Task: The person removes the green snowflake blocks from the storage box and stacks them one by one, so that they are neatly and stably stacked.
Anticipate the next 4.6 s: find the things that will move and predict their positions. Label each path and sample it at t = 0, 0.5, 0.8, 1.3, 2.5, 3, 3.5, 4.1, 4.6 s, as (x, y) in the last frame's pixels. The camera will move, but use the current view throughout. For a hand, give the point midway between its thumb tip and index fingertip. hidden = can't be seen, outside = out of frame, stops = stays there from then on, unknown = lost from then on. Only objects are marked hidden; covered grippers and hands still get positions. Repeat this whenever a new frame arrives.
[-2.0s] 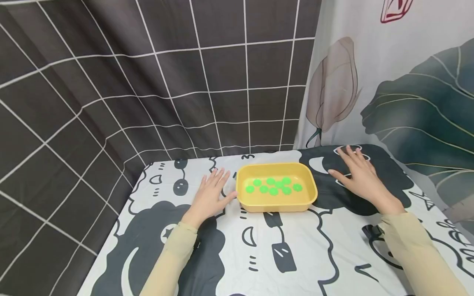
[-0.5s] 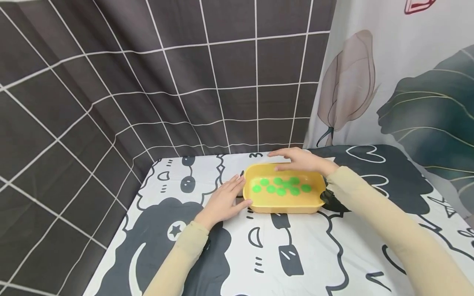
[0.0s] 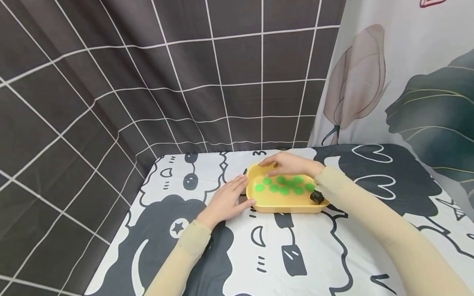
green snowflake block: (259, 188) (259, 188) (259, 188) (260, 188) (264, 178) (275, 171) (300, 160) (340, 158) (350, 172)
right hand: (265, 172) (263, 185) (265, 190) (264, 190) (268, 175) (281, 167) (306, 157) (348, 156) (359, 169)

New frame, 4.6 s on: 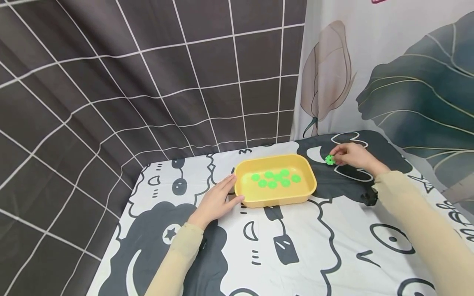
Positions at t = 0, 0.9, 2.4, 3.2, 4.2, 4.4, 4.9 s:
right hand: (337, 157) (338, 160) (319, 150) (285, 155) (261, 170) (260, 176) (258, 179)

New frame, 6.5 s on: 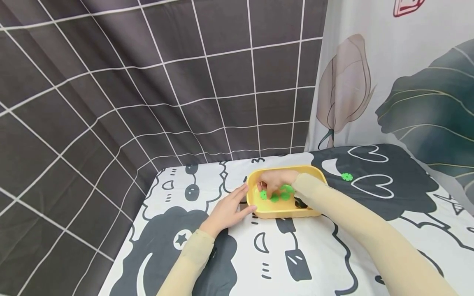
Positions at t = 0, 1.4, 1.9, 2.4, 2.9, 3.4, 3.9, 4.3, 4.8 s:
green snowflake block: (264, 195) (278, 173) (298, 162) (324, 156) (345, 166) (347, 175) stops
right hand: (270, 195) (283, 170) (303, 159) (330, 152) (351, 163) (354, 172) stops

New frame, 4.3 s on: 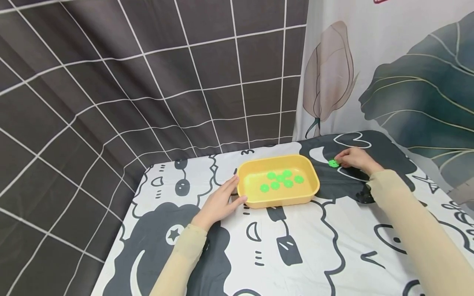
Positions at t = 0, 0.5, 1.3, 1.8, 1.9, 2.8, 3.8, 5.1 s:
right hand: (341, 160) (342, 160) (341, 162) (341, 163) (341, 163) (342, 157) (291, 147) (271, 168)

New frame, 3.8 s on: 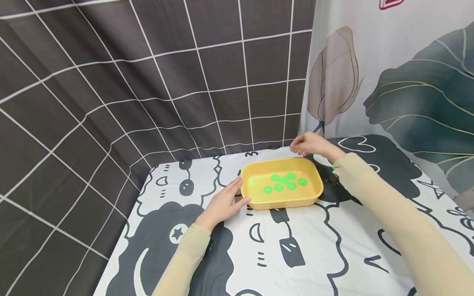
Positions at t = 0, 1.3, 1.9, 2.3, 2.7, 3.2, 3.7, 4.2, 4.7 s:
green snowflake block: (275, 178) (275, 178) (275, 178) (271, 183) (269, 187) (269, 187) (271, 184) (273, 177) (285, 166)
right hand: (295, 149) (274, 170) (278, 179) (275, 182) (275, 188) (275, 189) (276, 183) (277, 175) (289, 164)

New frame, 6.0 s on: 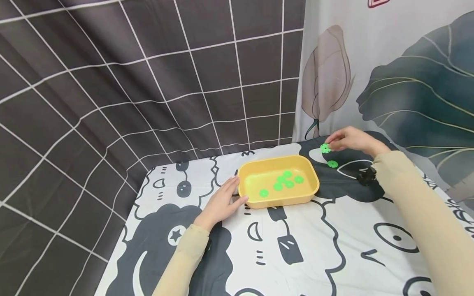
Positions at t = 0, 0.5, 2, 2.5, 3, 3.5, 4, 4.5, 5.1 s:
green snowflake block: (325, 148) (332, 155) (332, 162) stops
right hand: (331, 144) (340, 152) (341, 162) (339, 161) stops

